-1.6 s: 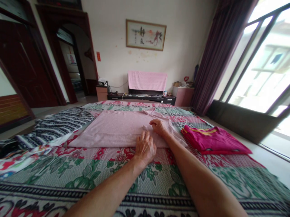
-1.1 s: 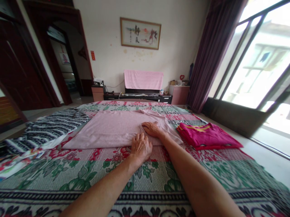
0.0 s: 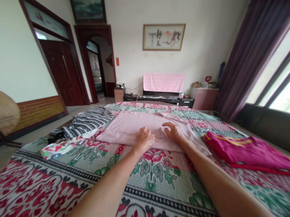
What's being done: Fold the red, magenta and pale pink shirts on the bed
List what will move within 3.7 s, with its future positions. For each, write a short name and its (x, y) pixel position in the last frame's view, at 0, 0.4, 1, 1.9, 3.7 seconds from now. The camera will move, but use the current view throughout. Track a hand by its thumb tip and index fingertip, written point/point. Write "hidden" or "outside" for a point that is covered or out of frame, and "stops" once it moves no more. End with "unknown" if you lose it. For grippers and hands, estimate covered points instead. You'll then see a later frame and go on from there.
pale pink shirt: (149, 127) (148, 127) (149, 126) (147, 129) (143, 143)
left hand: (153, 135)/(151, 133) (145, 134)/(145, 135) (146, 135)/(145, 132) (109, 140)/(117, 137) (103, 150)/(100, 152)
right hand: (167, 129)/(162, 126) (163, 136)/(160, 137) (163, 132)/(159, 130) (192, 156)/(181, 148) (204, 172)/(199, 174)

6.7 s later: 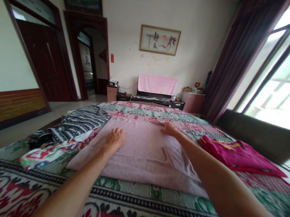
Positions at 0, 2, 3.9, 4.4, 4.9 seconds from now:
pale pink shirt: (140, 146) (148, 151) (142, 153) (141, 151) (140, 152)
left hand: (123, 135)/(122, 135) (158, 130)/(160, 131) (118, 124)/(121, 123) unknown

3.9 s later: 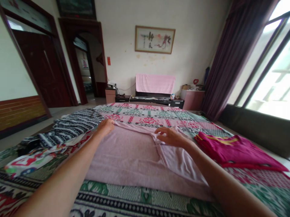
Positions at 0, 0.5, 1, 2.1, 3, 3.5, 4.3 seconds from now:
right hand: (159, 136)/(155, 135) (158, 142)/(156, 144) (161, 136)/(156, 137) (163, 137)/(159, 138) unknown

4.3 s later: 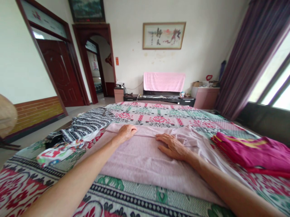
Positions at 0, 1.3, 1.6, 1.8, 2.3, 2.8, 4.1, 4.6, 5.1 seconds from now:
pale pink shirt: (144, 154) (143, 153) (144, 153) (144, 152) (151, 154) (150, 153) (147, 151) stops
left hand: (135, 131)/(136, 132) (130, 124)/(130, 130) (92, 100)/(91, 104) (46, 93)/(61, 91) (130, 129)/(131, 127) (149, 133)/(152, 133) (177, 147)/(182, 142) (178, 148)/(185, 144) (188, 147)/(188, 147)
right hand: (160, 147)/(155, 140) (160, 147)/(155, 140) (160, 147)/(156, 141) (159, 147)/(155, 141) (170, 137)/(165, 136) unknown

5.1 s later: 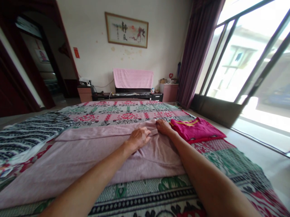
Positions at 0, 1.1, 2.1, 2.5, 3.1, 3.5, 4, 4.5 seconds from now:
left hand: (149, 136)/(150, 137) (149, 138)/(152, 141) (151, 139)/(151, 142) (139, 126)/(140, 128) (141, 126)/(143, 127) (142, 126)/(144, 127) (133, 123)/(132, 120) (139, 142)/(133, 143)
right hand: (157, 125)/(154, 124) (158, 125)/(155, 122) (158, 123)/(156, 123) (158, 133)/(158, 135) (154, 133)/(157, 136) (154, 130)/(154, 124) (147, 131)/(144, 122) (158, 132)/(156, 134)

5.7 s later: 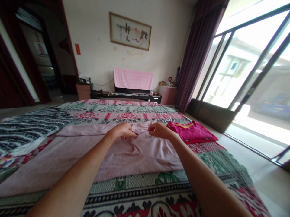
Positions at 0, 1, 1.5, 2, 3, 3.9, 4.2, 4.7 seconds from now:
left hand: (137, 135)/(130, 138) (138, 131)/(146, 128) (141, 139)/(149, 142) (140, 140)/(152, 141) (131, 128)/(136, 129) (131, 128)/(135, 129) (137, 135)/(135, 131) (139, 138)/(134, 130)
right hand: (152, 133)/(149, 134) (155, 126)/(153, 123) (148, 126)/(143, 124) (148, 128)/(150, 133) (158, 131)/(158, 134) (164, 122)/(161, 121) (159, 122)/(158, 120) (156, 123)/(157, 121)

